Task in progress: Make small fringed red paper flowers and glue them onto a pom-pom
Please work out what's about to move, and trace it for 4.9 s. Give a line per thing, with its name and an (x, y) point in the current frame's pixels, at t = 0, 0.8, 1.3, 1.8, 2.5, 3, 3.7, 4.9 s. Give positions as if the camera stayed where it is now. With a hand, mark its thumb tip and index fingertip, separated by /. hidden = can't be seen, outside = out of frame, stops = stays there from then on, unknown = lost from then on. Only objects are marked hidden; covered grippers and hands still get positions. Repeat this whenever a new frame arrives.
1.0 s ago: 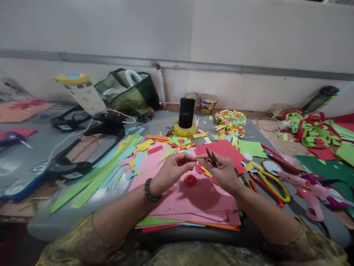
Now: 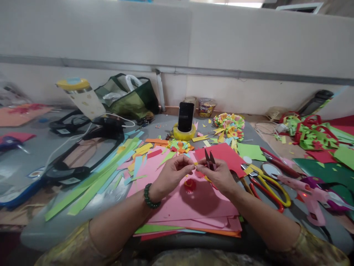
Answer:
small dark thread snips: (210, 160) (205, 157) (199, 162) (197, 163) (198, 164) (198, 165) stops
left hand: (200, 165)/(194, 169) (199, 163)/(192, 164) (196, 161)/(191, 161) (196, 162)/(191, 163) (197, 163)/(192, 164) (197, 165)/(192, 165) (196, 166)/(191, 167) (196, 168)/(192, 168)
right hand: (194, 166)/(196, 167) (204, 155)/(198, 159) (200, 160)/(203, 171) (198, 162)/(199, 172) (199, 163)/(201, 172) (199, 164)/(200, 172) stops

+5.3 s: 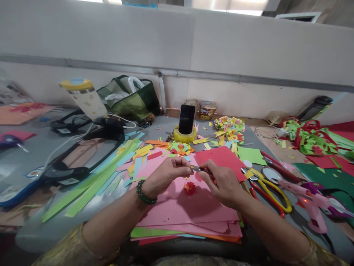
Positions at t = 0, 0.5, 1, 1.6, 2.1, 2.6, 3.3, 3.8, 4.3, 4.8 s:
small dark thread snips: (201, 169) (201, 170) (201, 168) (201, 171) (205, 175) (206, 182) (207, 194) stops
left hand: (195, 173)/(191, 171) (195, 173)/(192, 171) (193, 173)/(191, 172) (194, 177)/(192, 176) (194, 165)/(188, 166) (196, 164)/(188, 166) (198, 175)/(200, 171) stops

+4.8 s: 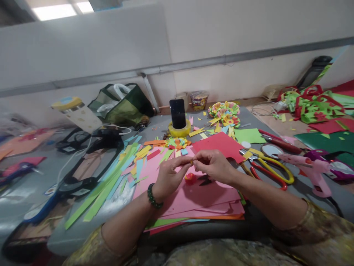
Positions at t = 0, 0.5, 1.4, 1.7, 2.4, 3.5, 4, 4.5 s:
left hand: (190, 164)/(196, 161) (194, 161)/(193, 159) (197, 163)/(191, 170) (195, 160)/(195, 164) (193, 160)/(191, 165) (190, 163)/(194, 160) stops
right hand: (192, 163)/(191, 166) (193, 161)/(192, 167) (192, 159)/(196, 153) (194, 159)/(192, 156) (190, 159)/(192, 156) (190, 159)/(195, 156) stops

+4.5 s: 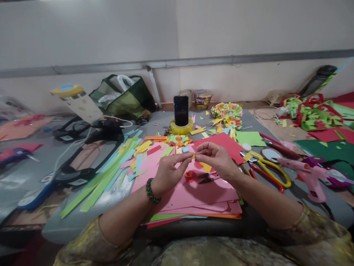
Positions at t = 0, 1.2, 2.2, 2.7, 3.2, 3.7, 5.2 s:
left hand: (191, 159)/(196, 156) (194, 162)/(197, 161) (193, 155)/(192, 158) (194, 157)/(191, 159) (192, 156)/(189, 160) (193, 152)/(192, 160) (193, 158)/(192, 159)

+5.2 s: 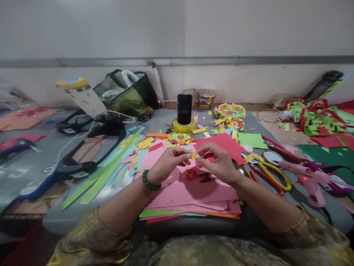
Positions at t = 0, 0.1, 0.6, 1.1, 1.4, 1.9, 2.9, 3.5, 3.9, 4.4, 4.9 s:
small dark thread snips: (206, 177) (206, 177) (206, 177) (206, 177) (206, 177) (207, 178) (214, 152) (197, 152) stops
tiny yellow paper piece: (194, 156) (194, 156) (194, 155) (194, 156) (195, 157) (190, 151) (188, 147) (191, 151) (193, 153) stops
left hand: (195, 156)/(194, 157) (196, 156)/(195, 158) (198, 159)/(197, 158) (198, 158)/(197, 160) (199, 159)/(196, 160) (194, 152)/(191, 155) (191, 149)/(187, 151) (195, 153)/(191, 154) (196, 154)/(193, 156) stops
right hand: (196, 157)/(197, 157) (195, 157)/(197, 158) (194, 155)/(197, 157) (195, 156)/(199, 153) (194, 157)/(197, 152) (218, 178)/(210, 179) (204, 145)/(206, 156) (197, 150)/(197, 157) (196, 152)/(200, 161) stops

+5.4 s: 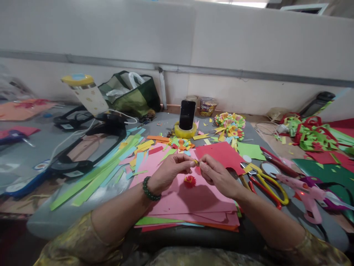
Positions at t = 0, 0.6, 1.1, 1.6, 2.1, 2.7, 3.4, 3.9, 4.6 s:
small dark thread snips: (199, 163) (199, 163) (199, 165) (200, 166) (200, 166) (208, 165) (212, 160) (211, 161) (200, 162)
left hand: (199, 164)/(194, 166) (199, 165)/(195, 167) (198, 167)/(195, 169) (197, 169)/(195, 171) (197, 170)/(194, 172) (199, 171)/(195, 174) (199, 168)/(196, 166) (200, 163)/(196, 165) (198, 164)/(193, 165)
right hand: (199, 160)/(203, 170) (199, 162)/(203, 171) (197, 164)/(204, 174) (197, 165)/(204, 174) (197, 166)/(205, 175) (194, 171)/(199, 174) (196, 164)/(202, 166) (195, 164)/(200, 168) (200, 159)/(202, 171)

